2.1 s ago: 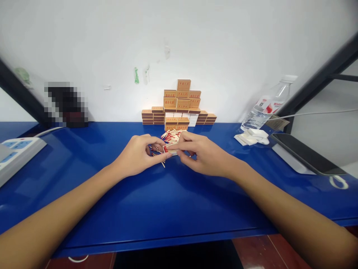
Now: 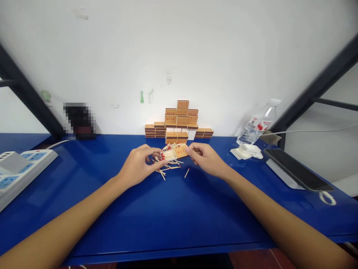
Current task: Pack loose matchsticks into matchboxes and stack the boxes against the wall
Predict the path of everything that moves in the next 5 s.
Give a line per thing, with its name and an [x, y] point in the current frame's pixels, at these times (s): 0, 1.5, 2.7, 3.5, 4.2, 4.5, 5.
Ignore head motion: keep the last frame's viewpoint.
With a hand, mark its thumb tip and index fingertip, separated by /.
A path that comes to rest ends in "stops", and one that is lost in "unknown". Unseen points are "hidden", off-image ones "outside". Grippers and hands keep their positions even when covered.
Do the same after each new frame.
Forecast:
orange matchbox sleeve: [181, 151] [145, 123] [150, 123] stops
white matchbox tray: hidden hidden hidden [248, 139] [204, 141] [173, 164] [157, 147]
left hand: [166, 161]/[163, 153] [144, 129]/[140, 123] [158, 155]/[158, 153] [160, 156]/[160, 152] [168, 161]/[167, 148] [174, 173]/[176, 160] [157, 155]/[154, 142]
right hand: [184, 148]/[191, 157] [190, 145]/[187, 148] [216, 132]/[214, 133] [240, 144]/[242, 138] [205, 148]/[203, 136] [173, 173]/[168, 161] [172, 154]/[175, 151]

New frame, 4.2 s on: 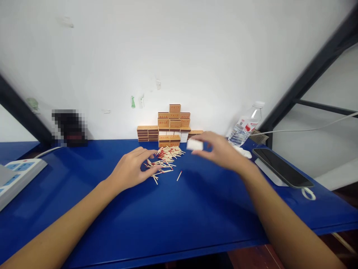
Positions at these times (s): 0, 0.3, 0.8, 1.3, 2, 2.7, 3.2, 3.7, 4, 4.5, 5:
white matchbox tray: [195, 145] [165, 169] [150, 153] [151, 156] [158, 162] [162, 166] [163, 167] [161, 163] stops
bunch of matchsticks: hidden hidden [168, 152] [167, 153] [174, 154] [166, 166] [164, 166] [164, 162] stops
left hand: [159, 166]/[159, 153] [166, 177]/[167, 165] [150, 160]/[147, 147] [151, 163]/[148, 152] [158, 170]/[157, 159] [164, 174]/[161, 162] [165, 173]/[162, 161] [163, 168]/[159, 157] stops
right hand: [196, 152]/[194, 140] [165, 178]/[159, 167] [165, 159]/[168, 155] [164, 158]/[169, 159] [173, 158]/[177, 160] [171, 168]/[171, 166] [169, 166]/[166, 166] [174, 159]/[178, 165] [173, 158]/[172, 160] [167, 163]/[168, 163] [169, 166]/[170, 162]

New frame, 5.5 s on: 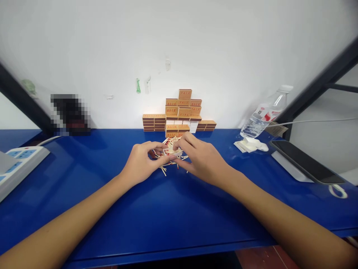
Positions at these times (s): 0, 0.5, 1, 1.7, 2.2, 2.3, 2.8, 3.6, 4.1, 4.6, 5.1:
right hand: [175, 159]/[176, 152] [178, 156]/[178, 158] [178, 155]/[178, 156] [178, 152]/[186, 154] [181, 149]/[183, 150] [180, 151]/[181, 152] [182, 153]/[182, 157] [180, 152]/[180, 153] [180, 152]/[180, 151] [182, 151]/[180, 154] [182, 150]/[182, 153]

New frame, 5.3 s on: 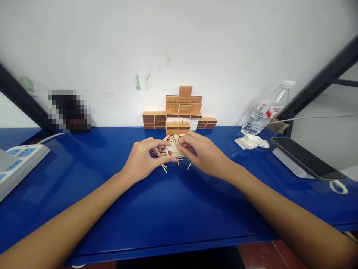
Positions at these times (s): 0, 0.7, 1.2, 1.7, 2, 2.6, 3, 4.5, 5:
white matchbox tray: [173, 151] [168, 145] [174, 152] [173, 148] [169, 147] [170, 149] [172, 149] [168, 145] [168, 147]
bunch of matchsticks: [174, 151] [169, 145] [175, 153] [173, 148] hidden hidden hidden hidden hidden
red-tipped matchstick: [189, 166] [190, 165] [179, 143] hidden hidden hidden hidden hidden hidden
left hand: [176, 159]/[172, 146] [169, 151]/[164, 141] [175, 160]/[171, 147] [174, 155]/[169, 144] [171, 152]/[166, 142] [172, 155]/[167, 145] [172, 156]/[169, 146] [169, 150]/[164, 142] [169, 152]/[164, 143]
right hand: [181, 147]/[182, 152] [189, 170]/[191, 168] [181, 144]/[177, 143] [179, 142]/[179, 144] [186, 156]/[187, 156] [191, 156]/[191, 157] [185, 143]/[182, 141] [180, 164]/[179, 161] [183, 154]/[185, 158]

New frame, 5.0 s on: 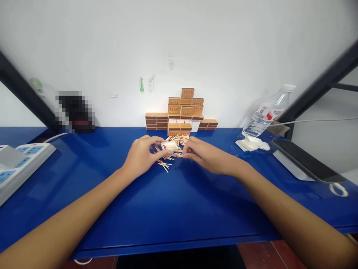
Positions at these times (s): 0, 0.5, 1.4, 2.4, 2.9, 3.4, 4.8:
white matchbox tray: [169, 146] [177, 152] [169, 143] [172, 147] [177, 152] [177, 152] [172, 149]
left hand: [171, 152]/[166, 143] [178, 160]/[174, 147] [169, 148]/[165, 140] [173, 154]/[168, 144] [178, 161]/[174, 147] [177, 160]/[174, 148] [173, 155]/[169, 144]
right hand: [185, 154]/[186, 157] [181, 150]/[182, 152] [189, 154]/[191, 152] [185, 153]/[191, 158] [179, 149]/[180, 152] [176, 151]/[179, 151] [187, 143]/[182, 139]

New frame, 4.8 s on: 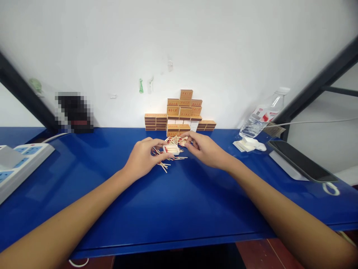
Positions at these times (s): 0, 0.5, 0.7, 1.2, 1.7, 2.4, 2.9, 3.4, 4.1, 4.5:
white matchbox tray: [171, 149] [174, 150] [173, 149] [169, 150] [173, 150] [176, 153] [167, 144] [170, 146] [167, 144] [173, 151]
left hand: [172, 156]/[168, 144] [174, 157]/[170, 146] [172, 156]/[169, 145] [171, 156]/[167, 146] [172, 156]/[169, 145] [176, 161]/[173, 150] [166, 149]/[162, 140] [171, 152]/[166, 142] [168, 151]/[163, 143] [173, 158]/[170, 146]
right hand: [185, 144]/[180, 140] [176, 145]/[176, 145] [178, 145]/[178, 146] [189, 152]/[190, 155] [182, 146]/[182, 148] [180, 150]/[182, 152] [179, 157]/[182, 160] [180, 143]/[180, 146] [179, 148]/[182, 151] [180, 149]/[180, 151]

